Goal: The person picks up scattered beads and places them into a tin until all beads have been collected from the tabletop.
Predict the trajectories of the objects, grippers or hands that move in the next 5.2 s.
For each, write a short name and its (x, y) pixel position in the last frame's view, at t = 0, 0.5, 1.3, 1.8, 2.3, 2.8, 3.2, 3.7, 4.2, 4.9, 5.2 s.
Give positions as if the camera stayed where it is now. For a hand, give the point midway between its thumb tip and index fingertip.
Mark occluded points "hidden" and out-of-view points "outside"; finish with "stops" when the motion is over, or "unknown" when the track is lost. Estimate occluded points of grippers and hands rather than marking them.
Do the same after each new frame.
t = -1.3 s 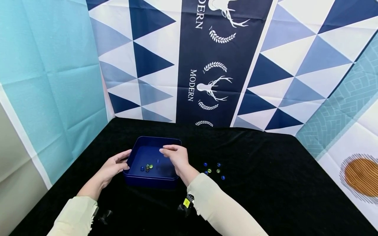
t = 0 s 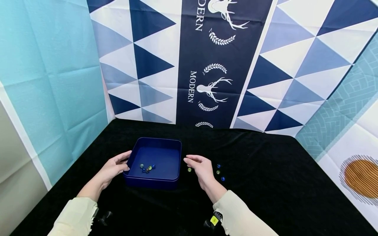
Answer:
blue glass bead: (223, 179) (223, 179) (223, 179) (223, 179) (223, 179) (223, 179) (222, 179) (223, 180) (222, 175) (217, 169) (215, 168)
right hand: (191, 158) (199, 161) (218, 165) (231, 171) (232, 175) (230, 182) (229, 181) (229, 180) (227, 175) (223, 168) (221, 166)

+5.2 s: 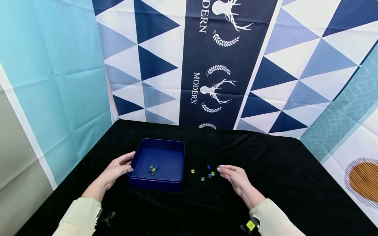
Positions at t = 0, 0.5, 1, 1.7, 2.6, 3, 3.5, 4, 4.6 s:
blue glass bead: (219, 169) (215, 167) (211, 164) (202, 160) (189, 152) (182, 149) (174, 149) (168, 151) (156, 167)
right hand: (225, 168) (221, 165) (217, 163) (209, 159) (195, 151) (188, 148) (179, 149) (174, 150) (173, 151)

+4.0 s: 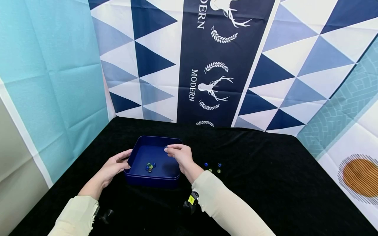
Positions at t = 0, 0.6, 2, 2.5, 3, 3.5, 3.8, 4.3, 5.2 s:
blue glass bead: (166, 149) (154, 166) stops
right hand: (172, 148) (171, 149) (187, 156) (194, 159) (203, 161) (209, 164) (213, 165) (218, 167) (221, 168)

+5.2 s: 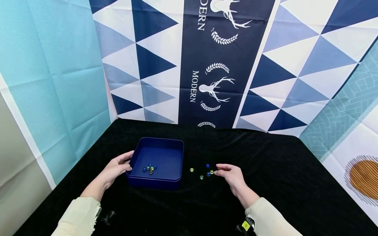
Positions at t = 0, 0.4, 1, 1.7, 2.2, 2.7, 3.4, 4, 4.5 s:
yellow-green glass bead: (212, 172) (212, 172) (211, 171) (210, 170) (208, 165) (206, 160) (199, 156) (190, 152) (181, 150)
right hand: (222, 169) (220, 172) (217, 173) (217, 170) (215, 165) (213, 160) (205, 156) (196, 151) (188, 150)

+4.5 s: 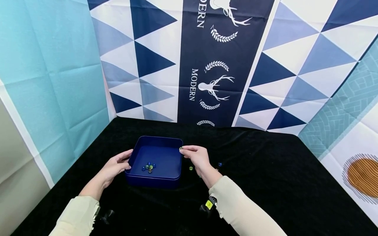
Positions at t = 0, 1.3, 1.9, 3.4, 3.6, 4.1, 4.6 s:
yellow-green glass bead: (181, 149) (147, 173) stops
right hand: (187, 149) (166, 149) (172, 151) (205, 161) (211, 163) (222, 162) (229, 160)

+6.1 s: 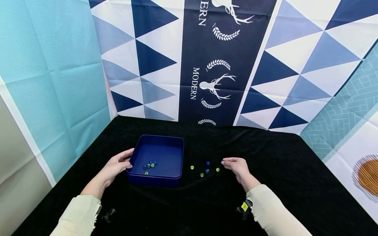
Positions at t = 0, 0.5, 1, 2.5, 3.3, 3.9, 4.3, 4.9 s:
blue glass bead: (223, 162) (222, 159) (215, 156) (187, 150) (174, 150) (166, 150) (162, 151) (155, 155)
right hand: (229, 162) (228, 158) (220, 154) (193, 149) (179, 149) (171, 150) (169, 150) (177, 152)

